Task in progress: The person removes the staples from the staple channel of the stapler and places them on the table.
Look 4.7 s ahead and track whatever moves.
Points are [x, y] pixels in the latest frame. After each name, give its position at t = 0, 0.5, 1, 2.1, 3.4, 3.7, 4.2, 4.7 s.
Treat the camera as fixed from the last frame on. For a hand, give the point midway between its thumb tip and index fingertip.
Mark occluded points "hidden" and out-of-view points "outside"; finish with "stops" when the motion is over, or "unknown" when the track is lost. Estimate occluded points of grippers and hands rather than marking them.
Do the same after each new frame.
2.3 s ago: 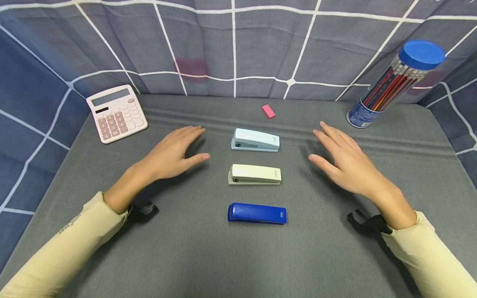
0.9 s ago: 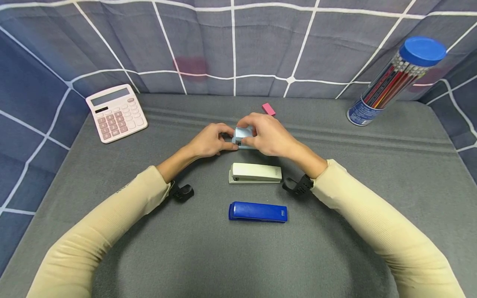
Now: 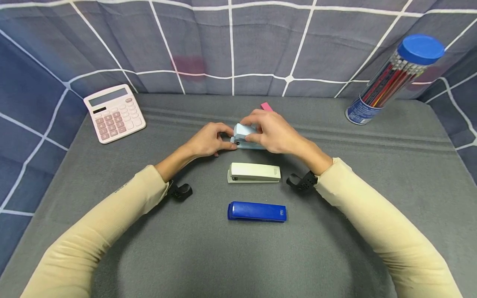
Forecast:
light blue stapler: [246, 137] [264, 140] [275, 140] [264, 143] [292, 138] stops
right hand: [241, 131] [276, 120] [317, 137] [262, 136] [242, 139] [236, 139] [234, 133] [235, 133]

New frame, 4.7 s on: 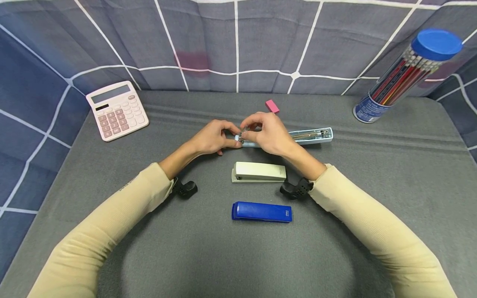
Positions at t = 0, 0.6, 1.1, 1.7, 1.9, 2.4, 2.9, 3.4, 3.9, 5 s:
light blue stapler: [295, 137] [266, 142] [280, 139] stops
silver staple strip: [243, 132] [273, 128] [342, 128] [353, 138] [349, 139] [349, 141] stops
right hand: [240, 131] [270, 129] [342, 129] [354, 136] [348, 138] [349, 142] [351, 142] [351, 142] [351, 144] [264, 174]

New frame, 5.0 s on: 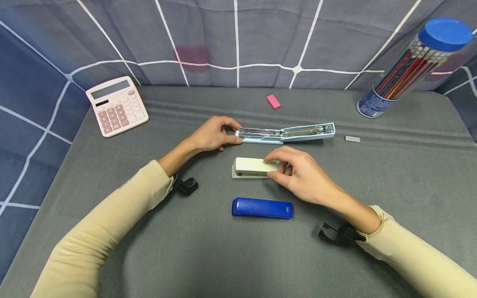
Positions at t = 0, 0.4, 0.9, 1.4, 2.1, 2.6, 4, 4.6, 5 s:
pale green stapler: [257, 167] [257, 167] [256, 167] [246, 167] [277, 169] [284, 169] [304, 167] stops
left hand: [240, 135] [237, 137] [236, 175] stops
right hand: [265, 170] [264, 168] [256, 168] [244, 166] [300, 159] [334, 170] [253, 178] [250, 176] [244, 174]

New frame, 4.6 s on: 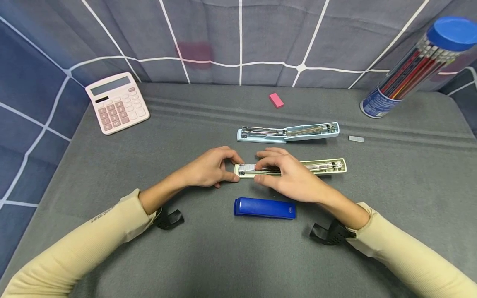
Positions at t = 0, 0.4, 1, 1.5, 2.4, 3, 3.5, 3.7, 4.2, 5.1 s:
pale green stapler: [307, 166] [307, 167] [300, 168] [304, 168] [286, 171] stops
silver staple strip: [247, 167] [244, 167] [242, 166] [246, 165] [309, 150] [368, 151] [366, 154] [364, 155] [358, 157] [359, 158]
right hand: [254, 175] [247, 174] [239, 168] [244, 166] [312, 149] [369, 152] [367, 153] [362, 154] [360, 157] [360, 158]

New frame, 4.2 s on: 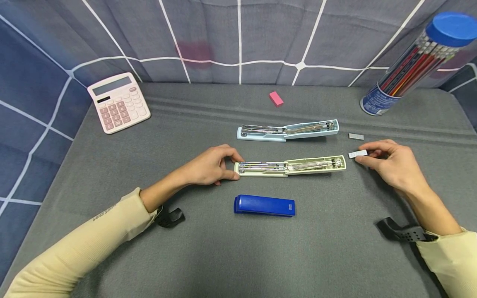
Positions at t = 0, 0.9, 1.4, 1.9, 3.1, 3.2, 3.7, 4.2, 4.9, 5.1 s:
dark blue stapler: [265, 205] [265, 205] [265, 205] [265, 205] [265, 205] [265, 205] [264, 205] [260, 204] [268, 207] [289, 207]
left hand: [240, 172] [240, 172] [240, 172] [240, 172] [235, 174] [235, 182] [240, 210] stops
right hand: [360, 154] [360, 156] [360, 156] [369, 145] [277, 211] [277, 210] [272, 210] [256, 209] [286, 211] [314, 212]

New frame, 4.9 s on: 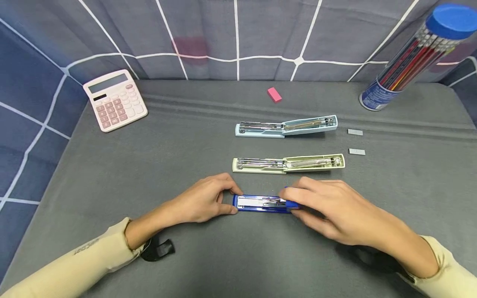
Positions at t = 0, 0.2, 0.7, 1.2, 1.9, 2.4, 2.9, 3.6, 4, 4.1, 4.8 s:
dark blue stapler: [267, 204] [288, 203] [291, 204] [290, 204] [320, 204] [317, 204] [314, 204] [309, 204] [308, 204] [308, 204] [287, 204]
silver staple strip: [248, 200] [248, 200] [248, 200] [248, 200] [248, 200] [248, 200] [244, 199] [241, 199] [241, 199] [242, 199] [294, 188]
right hand: [285, 208] [312, 208] [335, 215] [313, 205] [258, 216] [255, 214] [249, 212] [237, 204] [237, 205] [238, 205] [294, 194]

